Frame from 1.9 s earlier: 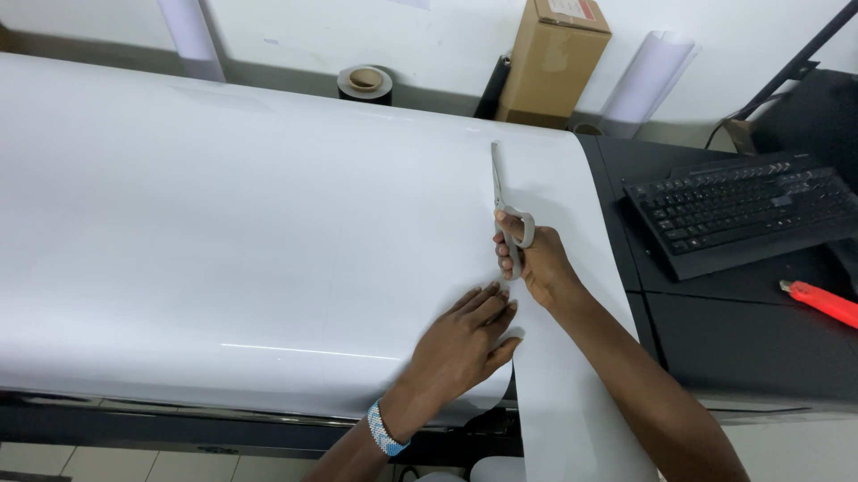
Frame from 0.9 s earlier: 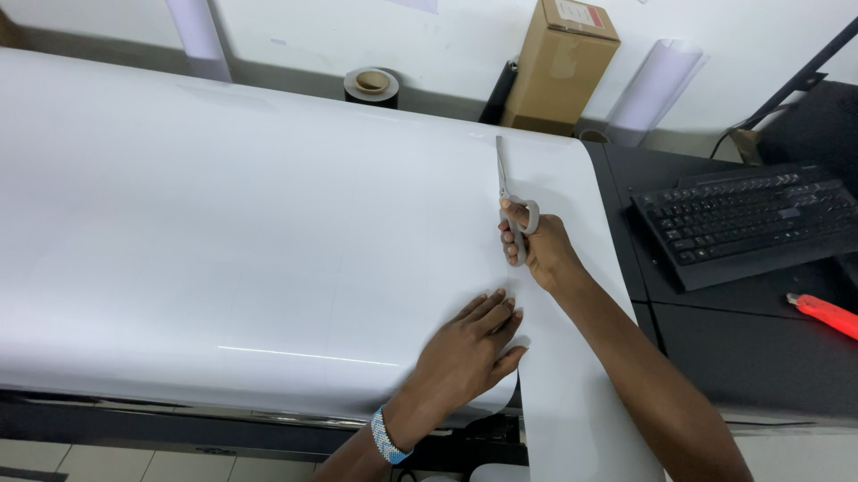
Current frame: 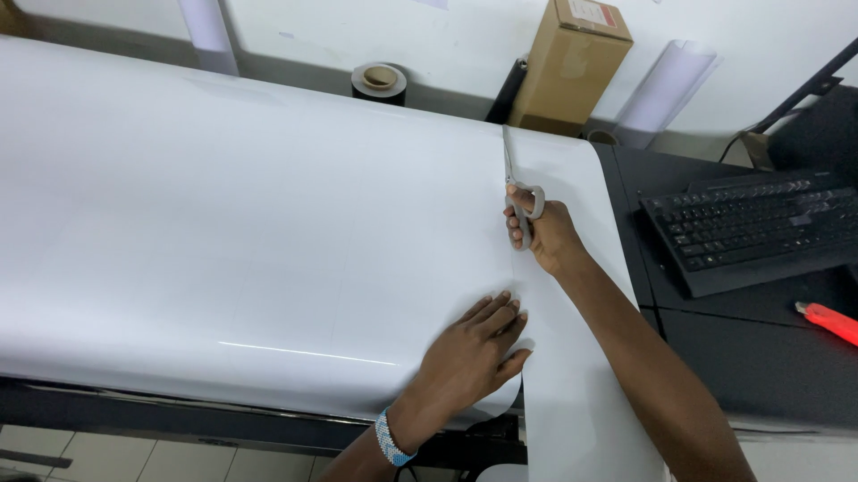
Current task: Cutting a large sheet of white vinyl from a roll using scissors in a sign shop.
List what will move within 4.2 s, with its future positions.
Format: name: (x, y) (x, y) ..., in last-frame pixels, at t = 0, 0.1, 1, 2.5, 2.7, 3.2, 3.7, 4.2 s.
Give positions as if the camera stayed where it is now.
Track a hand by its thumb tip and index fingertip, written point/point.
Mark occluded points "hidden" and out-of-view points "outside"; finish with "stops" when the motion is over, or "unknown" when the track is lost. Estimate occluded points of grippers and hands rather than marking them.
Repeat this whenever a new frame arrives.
grey scissors: (513, 189) (514, 190) (511, 239) (507, 236) (506, 235) (505, 229) (501, 221) (499, 213)
large white vinyl sheet: (279, 241) (279, 242) (253, 268) (267, 254) stops
left hand: (528, 352)/(524, 315) (528, 351)/(524, 315) (519, 340)/(491, 284) (524, 351)/(529, 332) stops
right hand: (506, 188)/(511, 206) (506, 186)/(510, 209) (506, 249)/(508, 273) (505, 243)/(505, 268) (503, 243)/(505, 268) (502, 238)/(504, 262) (499, 228)/(500, 251) (496, 221)/(499, 243)

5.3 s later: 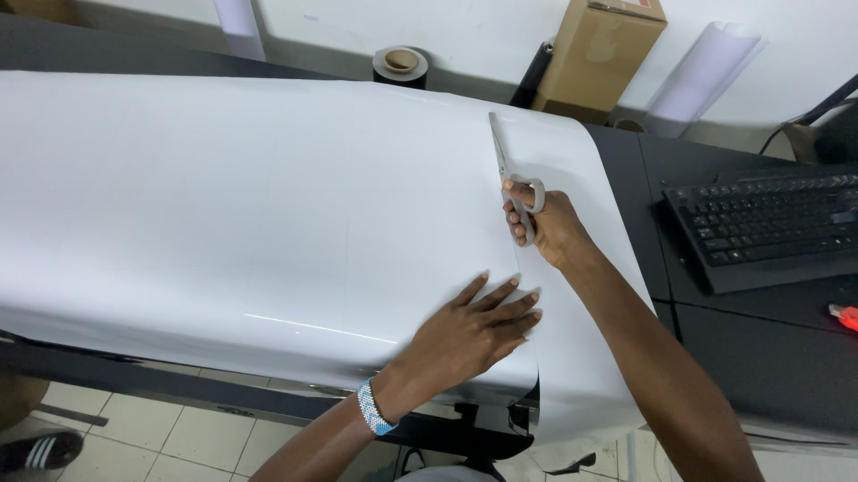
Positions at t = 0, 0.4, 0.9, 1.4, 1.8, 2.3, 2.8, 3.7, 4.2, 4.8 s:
grey scissors: (508, 179) (506, 175) (513, 198) (510, 196) (511, 193) (509, 186) (507, 176) (507, 174) (512, 188) (510, 184)
left hand: (529, 337)/(539, 320) (530, 337)/(539, 321) (517, 359)/(532, 348) (519, 338)/(533, 304) (518, 339)/(533, 304) (518, 338)/(533, 304) (518, 339)/(534, 303) (519, 352)/(535, 313) (520, 335)/(536, 303) (518, 335)/(538, 304)
right hand: (503, 184)/(507, 207) (501, 177)/(503, 201) (508, 205)/(510, 231) (508, 202)/(509, 229) (508, 200)/(509, 225) (504, 192)/(507, 215) (501, 181)/(506, 204) (502, 178)/(508, 204) (508, 196)/(510, 220) (504, 190)/(508, 212)

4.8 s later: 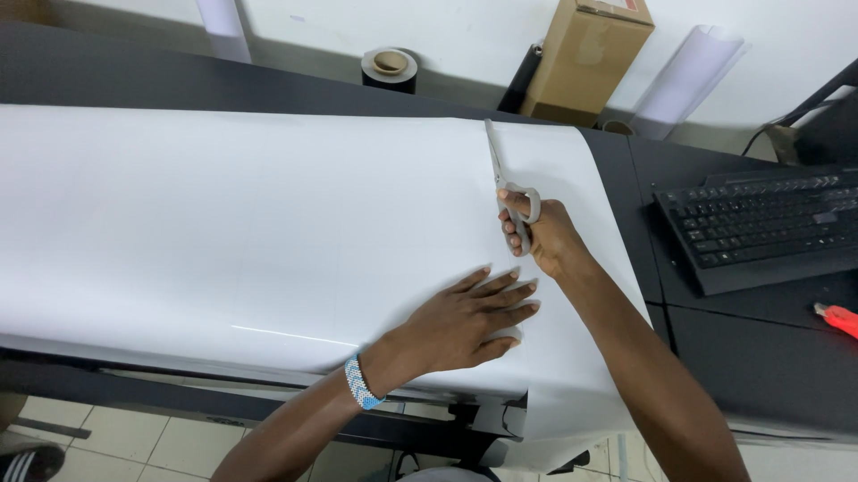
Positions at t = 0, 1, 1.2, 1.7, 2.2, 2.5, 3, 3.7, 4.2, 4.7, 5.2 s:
grey scissors: (504, 187) (499, 164) (485, 169) (463, 184) (466, 191) stops
narrow white vinyl strip: (576, 295) (576, 295) (576, 295) (576, 295) (579, 291) (582, 301) (640, 315) outside (809, 238) (742, 258) (758, 281)
left hand: (516, 341)/(534, 309) (516, 340)/(533, 307) (514, 342)/(531, 309) (517, 343)/(527, 313) (517, 342)/(536, 308) (518, 344)/(533, 311) (521, 343)/(539, 300) (522, 342)/(541, 301) (528, 340)/(546, 298) stops
right hand: (498, 194)/(502, 216) (485, 179)/(495, 199) (477, 199)/(489, 215) (466, 222)/(480, 217) (613, 278)/(645, 287) (619, 306)/(633, 306) (724, 358)/(729, 336) outside (803, 126)/(814, 112) (740, 128)/(745, 119) (710, 148)/(724, 146)

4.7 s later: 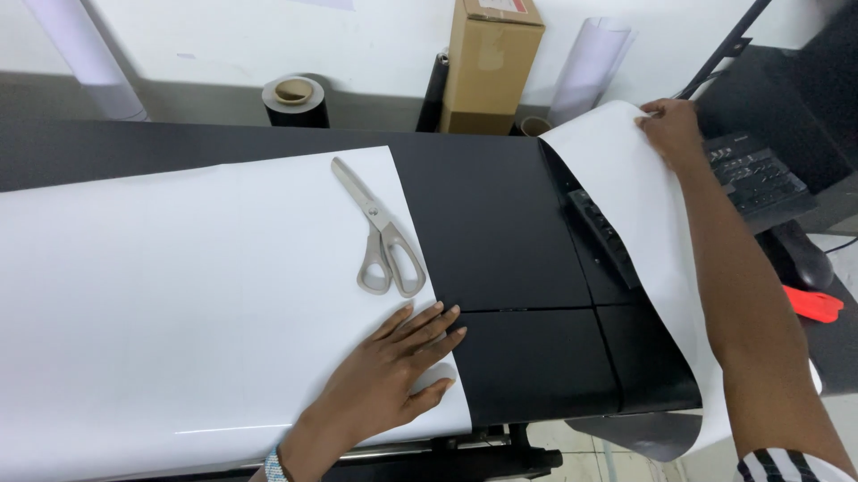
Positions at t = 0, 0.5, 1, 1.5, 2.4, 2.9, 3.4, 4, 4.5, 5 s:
grey scissors: (379, 225) (379, 225) (379, 225) (378, 221) (405, 242) (463, 248) (435, 253) (440, 244) (455, 259) (451, 238)
large white vinyl sheet: (224, 315) (224, 315) (224, 315) (224, 315) (133, 357) (166, 319) (198, 303) (172, 337) (178, 322) (194, 309)
narrow white vinyl strip: (660, 241) (676, 262) (690, 268) stops
left hand: (452, 381)/(467, 329) (449, 380)/(463, 331) (453, 387)/(464, 338) (439, 364)/(442, 347) (356, 353)/(337, 294) (375, 255)/(359, 212) (371, 183)/(358, 148) (389, 360)/(358, 298) (377, 274)/(350, 225) (358, 206)/(334, 167)
right hand: (636, 118)/(639, 108) (612, 142)/(625, 137) (445, 260)/(431, 252) (379, 269)/(399, 259) (424, 275)/(427, 274) (472, 323)/(464, 292) (449, 314)/(444, 296) (451, 303)/(448, 288) (466, 318)/(464, 301) (459, 297)/(458, 278)

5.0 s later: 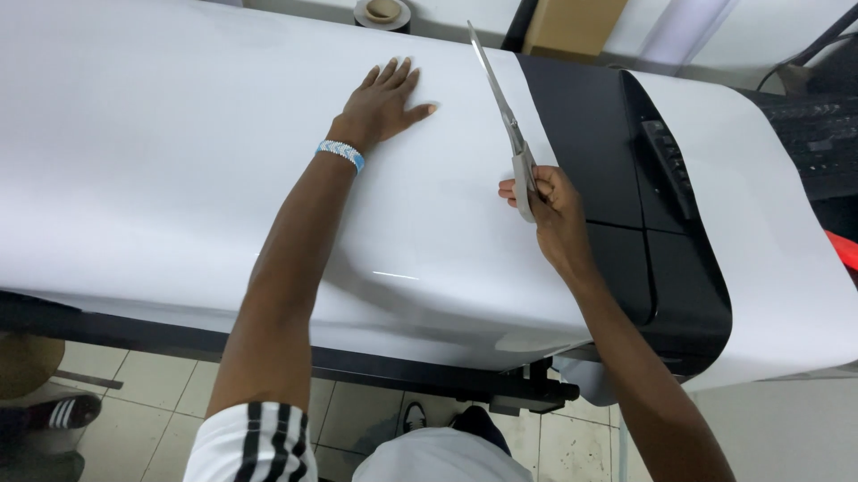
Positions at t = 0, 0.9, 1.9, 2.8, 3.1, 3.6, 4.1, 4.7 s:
grey scissors: (516, 141) (540, 140) (524, 153) (524, 146) (525, 146) (513, 166) (506, 171) (507, 175)
large white vinyl sheet: (282, 181) (290, 179) (286, 174) (298, 170) (308, 171) (299, 177) (303, 182) (298, 207)
left hand: (434, 105)/(417, 69) (437, 174)/(424, 127) (450, 227)/(428, 173) (443, 131)/(428, 95) (477, 240)/(452, 185) (460, 199)/(447, 150) (438, 352)/(419, 381) (474, 369)/(470, 374)
right hand: (517, 185)/(517, 174) (543, 187)/(541, 177) (534, 198)/(535, 186) (529, 186)/(534, 181) (533, 188)/(534, 179) (517, 208)/(523, 198) (520, 217)/(525, 204) (518, 219)/(524, 208)

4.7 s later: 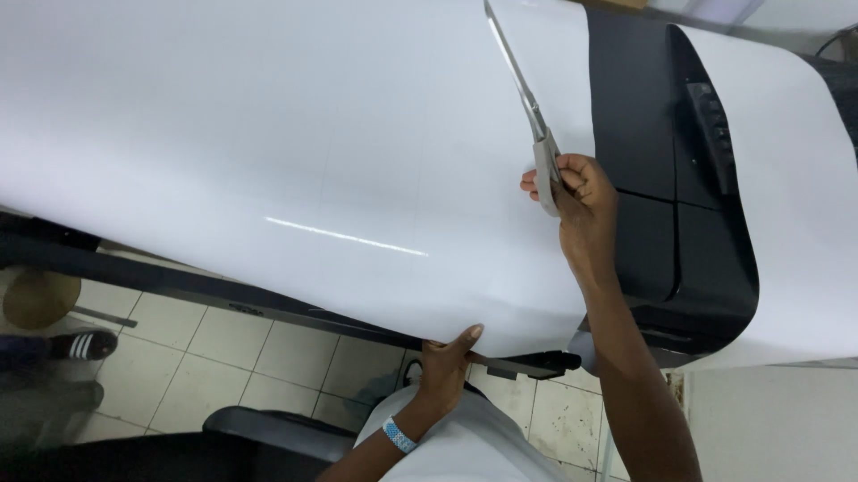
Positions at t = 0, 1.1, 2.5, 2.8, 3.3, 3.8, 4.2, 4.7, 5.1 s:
grey scissors: (536, 126) outside (493, 435) (493, 432) (492, 432) (492, 430) (494, 425) (497, 416) (498, 413)
large white vinyl sheet: (308, 150) (329, 242) (318, 250) (318, 250) (318, 260) (317, 261) (316, 258) stops
left hand: (480, 329)/(475, 333) (494, 360)/(469, 405) (492, 369)/(479, 398) (491, 369)/(472, 399) (487, 381)/(478, 428) (489, 384)/(470, 436) stops
right hand: (543, 176)/(551, 165) outside outside outside outside outside outside (481, 479)/(480, 477) (484, 476)/(480, 474)

